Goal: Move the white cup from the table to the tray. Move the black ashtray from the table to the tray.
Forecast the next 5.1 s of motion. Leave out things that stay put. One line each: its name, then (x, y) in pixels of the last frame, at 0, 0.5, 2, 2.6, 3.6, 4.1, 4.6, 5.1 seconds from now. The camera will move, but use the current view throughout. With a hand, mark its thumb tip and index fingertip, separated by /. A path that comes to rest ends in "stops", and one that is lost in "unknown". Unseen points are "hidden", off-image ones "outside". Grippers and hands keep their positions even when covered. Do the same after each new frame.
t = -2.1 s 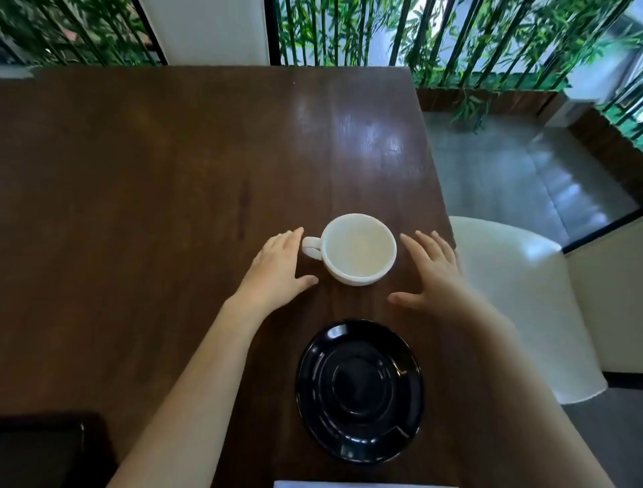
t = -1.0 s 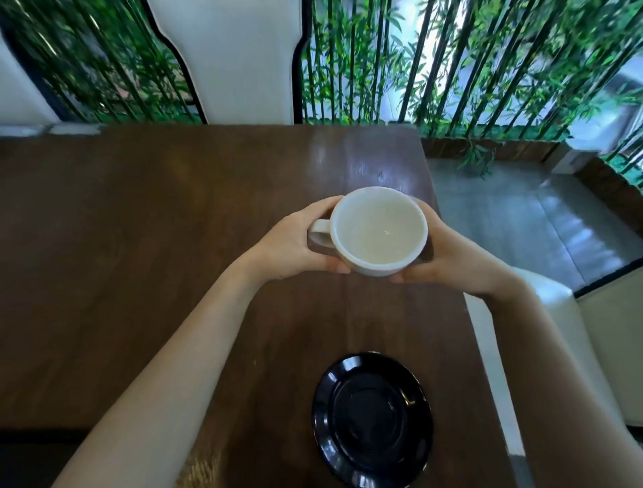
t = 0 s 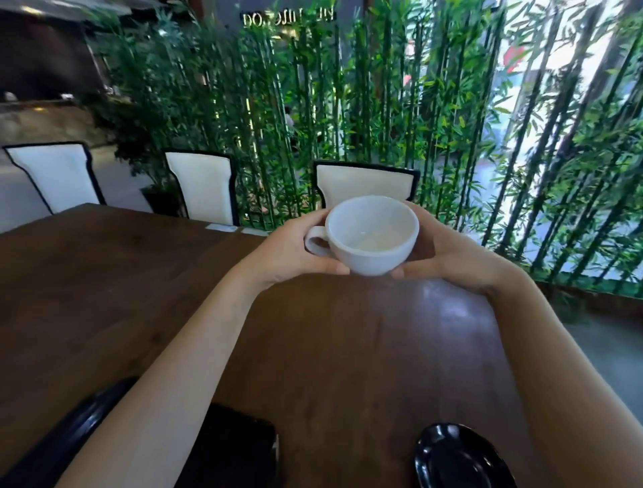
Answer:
white cup: (372, 234) (185, 319) (145, 423) stops
black saucer-shaped ashtray: (462, 465) (462, 465) (462, 465) (462, 465) (462, 465) (465, 478) (464, 477) (457, 442)
left hand: (351, 268)/(354, 211) (155, 358)/(165, 304) (87, 449)/(114, 402) (246, 335)/(261, 314) (436, 422)/(435, 393) (429, 462)/(433, 427) (423, 464)/(430, 427) (416, 432)/(422, 395)
right hand: (389, 279)/(376, 208) (185, 358)/(186, 295) (180, 430)/(182, 392) (330, 358)/(332, 329) (502, 474)/(499, 429) outside/(497, 450) outside/(499, 451) (503, 477)/(489, 411)

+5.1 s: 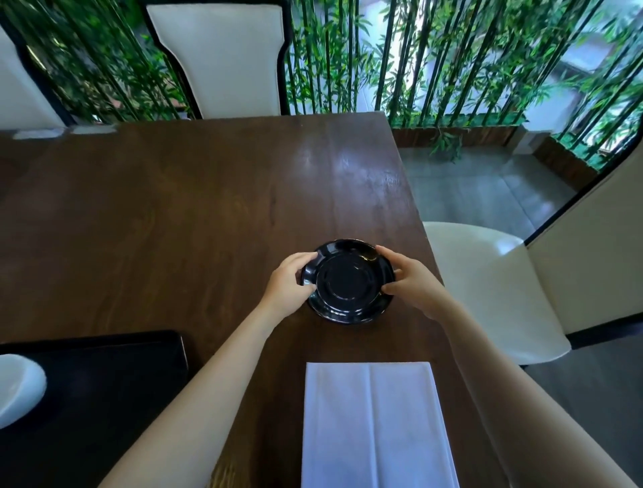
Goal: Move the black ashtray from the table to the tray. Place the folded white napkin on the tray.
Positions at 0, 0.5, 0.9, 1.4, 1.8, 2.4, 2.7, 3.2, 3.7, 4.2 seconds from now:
black saucer-shaped ashtray: (348, 281) (300, 217) (177, 236) (42, 356) (86, 400) (109, 398) (107, 400) (108, 408) stops
white napkin: (375, 433) (375, 433) (375, 433) (375, 433) (375, 433) (375, 433) (375, 433) (375, 433) (375, 433) (364, 419)
left hand: (313, 285)/(315, 253) (260, 227)/(261, 181) (133, 250)/(125, 196) outside (42, 432)/(33, 390) (68, 431)/(57, 395) (63, 419)/(61, 391) (128, 369)/(136, 342) (308, 375)/(303, 347) (402, 443)/(378, 395)
right hand: (387, 293)/(374, 246) (360, 227)/(326, 176) (256, 237)/(222, 178) (124, 337)/(84, 289) (141, 376)/(114, 341) (157, 365)/(134, 339) (151, 373)/(133, 340) (221, 356)/(212, 324) (384, 356)/(380, 333) (431, 383)/(416, 361)

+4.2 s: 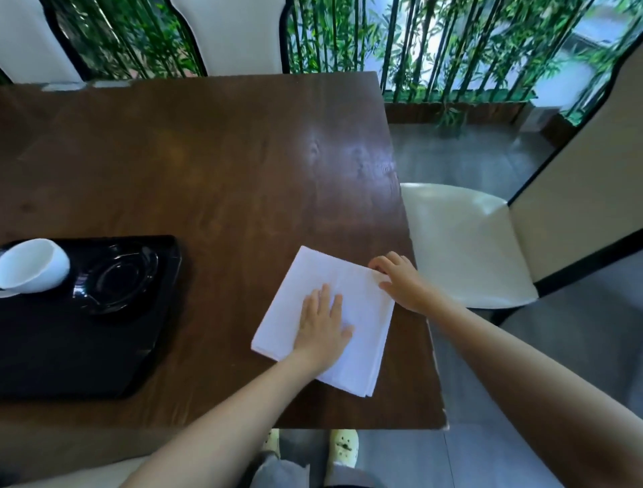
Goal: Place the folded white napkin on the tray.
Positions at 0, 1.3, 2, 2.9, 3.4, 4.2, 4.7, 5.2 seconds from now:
white napkin: (329, 318) (339, 290) (345, 281) (352, 276) (340, 270) (336, 347) (335, 346) (340, 314)
left hand: (352, 324)/(337, 290) (291, 323)/(294, 321) (297, 250)/(298, 243) (325, 253)/(321, 226) (367, 314)/(365, 271) (328, 431)/(323, 395) (318, 384)/(311, 389) (316, 288)/(322, 278)
right hand: (382, 282)/(372, 267) (389, 308)/(389, 317) (396, 258)/(400, 251) (386, 267)/(389, 241) (385, 300)/(382, 273) (355, 433)/(359, 389) (354, 401)/(355, 401) (351, 281)/(348, 279)

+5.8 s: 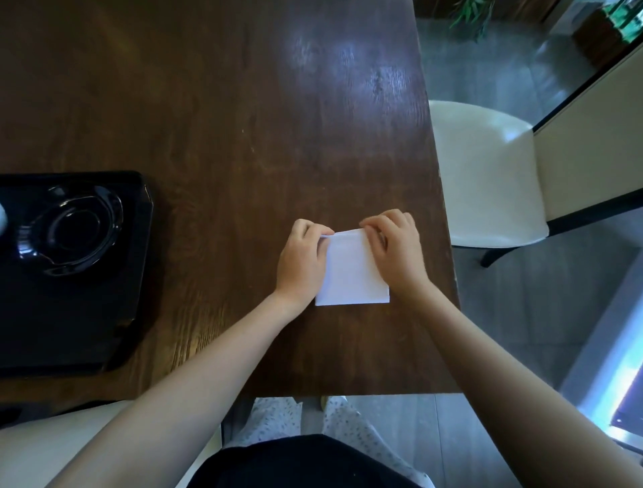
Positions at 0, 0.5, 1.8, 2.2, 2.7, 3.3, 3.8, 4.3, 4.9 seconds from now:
white napkin: (352, 268) (356, 271) (349, 272) (349, 267) (356, 208) (326, 163) (327, 151) (65, 103) outside
left hand: (324, 236)/(329, 235) (332, 236)/(338, 236) (366, 292)/(366, 251) (348, 294)/(352, 265) (321, 169)/(341, 174) (291, 104)/(285, 101) (274, 82)/(296, 124) outside/(32, 85) outside
right hand: (370, 226)/(364, 221) (377, 235)/(377, 239) (369, 240)/(366, 242) (369, 237)/(360, 236) (389, 145)/(367, 174) (365, 99)/(369, 122) (354, 70)/(358, 130) outside/(138, 30) outside

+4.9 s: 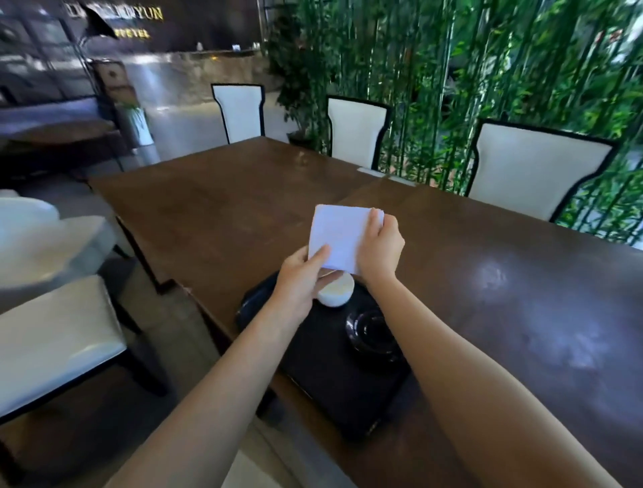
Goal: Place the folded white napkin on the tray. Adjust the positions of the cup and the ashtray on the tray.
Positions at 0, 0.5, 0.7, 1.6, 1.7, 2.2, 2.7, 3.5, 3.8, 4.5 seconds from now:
white napkin: (343, 238) (279, 234) (287, 261) (306, 339) stops
left hand: (328, 246)/(335, 248) (275, 218)/(283, 205) (276, 244)/(282, 239) (285, 339)/(291, 314) (290, 342)/(291, 315) (291, 317)/(287, 296) (313, 290)/(314, 288) (316, 290)/(316, 293) (351, 321)/(343, 309) (319, 314)/(322, 304)
right hand: (380, 212)/(369, 222) (309, 226)/(307, 236) (315, 264)/(315, 276) (313, 367)/(323, 354) (314, 367)/(326, 354) (337, 335)/(351, 331) (338, 298)/(346, 273) (363, 285)/(383, 275) (379, 356)/(401, 306) (377, 350)/(400, 305)

